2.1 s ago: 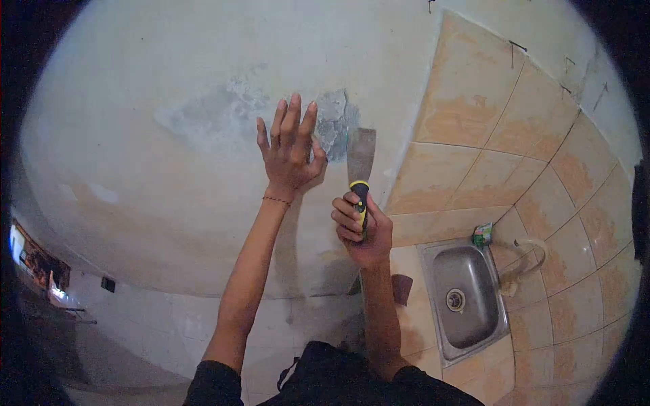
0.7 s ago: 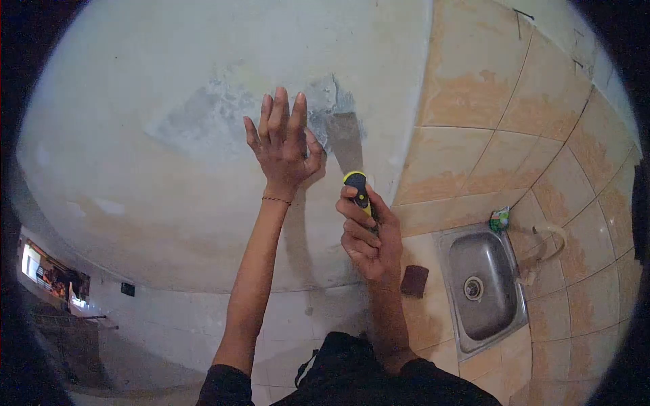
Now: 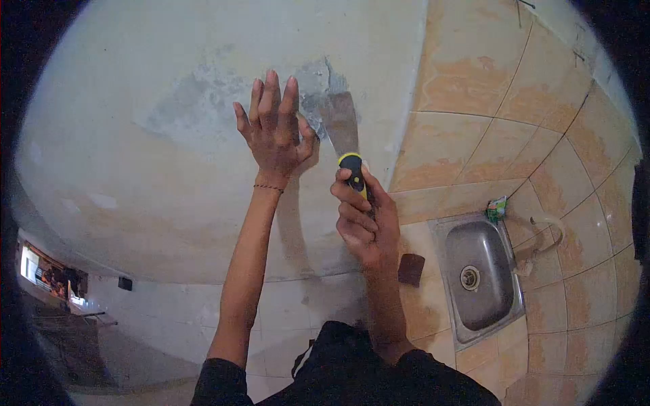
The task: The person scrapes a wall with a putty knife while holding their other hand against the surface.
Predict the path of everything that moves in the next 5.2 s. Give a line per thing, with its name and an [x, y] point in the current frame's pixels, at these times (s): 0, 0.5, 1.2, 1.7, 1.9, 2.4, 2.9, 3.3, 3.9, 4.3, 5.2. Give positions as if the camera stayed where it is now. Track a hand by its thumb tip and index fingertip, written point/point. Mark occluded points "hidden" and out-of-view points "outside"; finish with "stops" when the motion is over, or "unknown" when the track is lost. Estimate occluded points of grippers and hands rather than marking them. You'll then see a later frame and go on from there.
right hand: [368, 169]/[348, 174] [368, 171]/[347, 174] [367, 168]/[349, 171] [367, 168]/[347, 171] [365, 170]/[345, 174] [371, 163]/[348, 164] [372, 165]/[339, 161] [347, 177]/[352, 140] [346, 162]/[343, 131] [343, 156]/[344, 126] [368, 159]/[353, 130]

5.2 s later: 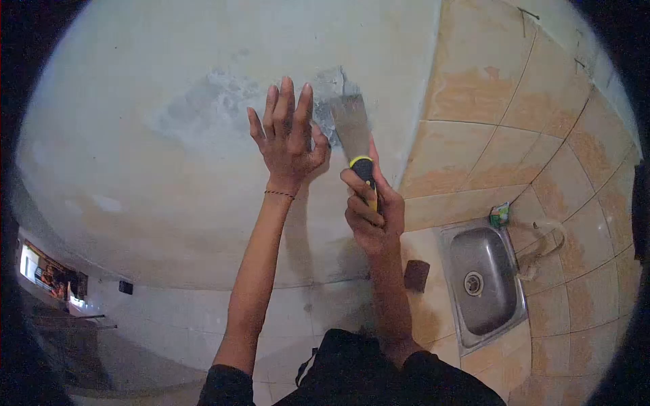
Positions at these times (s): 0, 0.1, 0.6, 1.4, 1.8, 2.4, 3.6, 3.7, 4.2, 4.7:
putty knife with black and yellow handle: [360, 156] [357, 156] [364, 148] [365, 149] [366, 152] [368, 152] [371, 149] [373, 148] [374, 141] [368, 146]
right hand: [381, 167]/[367, 139] [382, 165]/[365, 136] [384, 162]/[374, 159] [388, 162]/[369, 137] [386, 163]/[375, 157] [390, 164]/[371, 139] [389, 161]/[372, 133] [390, 161]/[380, 147] [396, 150]/[380, 139] [387, 159]/[376, 152]

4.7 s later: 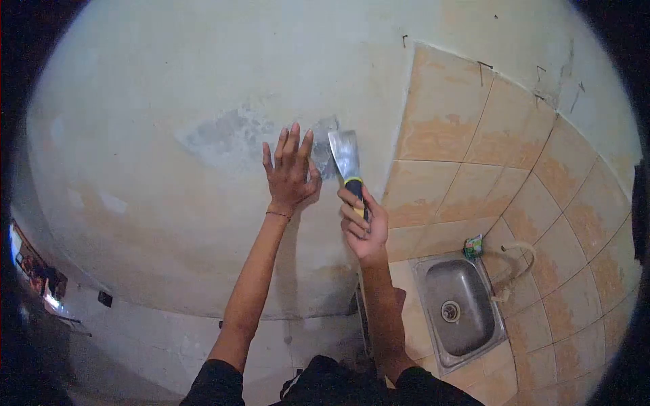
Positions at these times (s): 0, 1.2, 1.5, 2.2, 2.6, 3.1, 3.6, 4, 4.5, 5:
putty knife with black and yellow handle: [352, 178] [337, 185] [340, 184] [348, 183] [351, 181] [349, 178] [351, 184] [354, 185] stops
right hand: [367, 188]/[358, 183] [352, 193]/[340, 197] [354, 195]/[343, 198] [365, 192]/[350, 188] [366, 189]/[355, 169] [364, 187]/[353, 171] [365, 192]/[356, 196] [370, 193]/[358, 174] stops

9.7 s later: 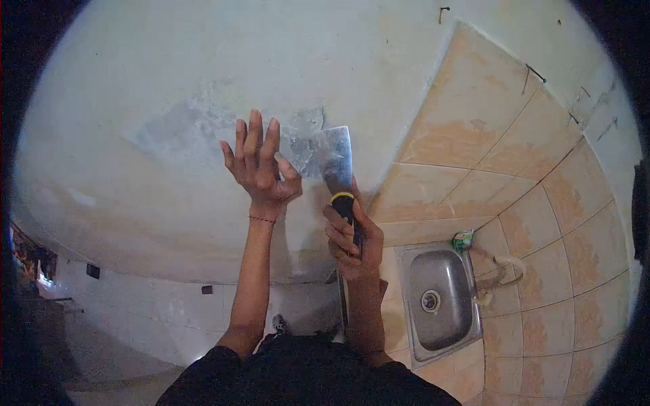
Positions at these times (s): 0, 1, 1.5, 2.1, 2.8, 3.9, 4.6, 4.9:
putty knife with black and yellow handle: [342, 193] [353, 204] [349, 196] [354, 190] [354, 195] [350, 193] [346, 193] [344, 195]
right hand: [360, 204]/[348, 178] [353, 216]/[360, 186] [363, 212]/[350, 197] [369, 205]/[358, 179] [372, 206]/[357, 180] [371, 209]/[360, 178] [363, 211]/[356, 178] [361, 212]/[355, 180]

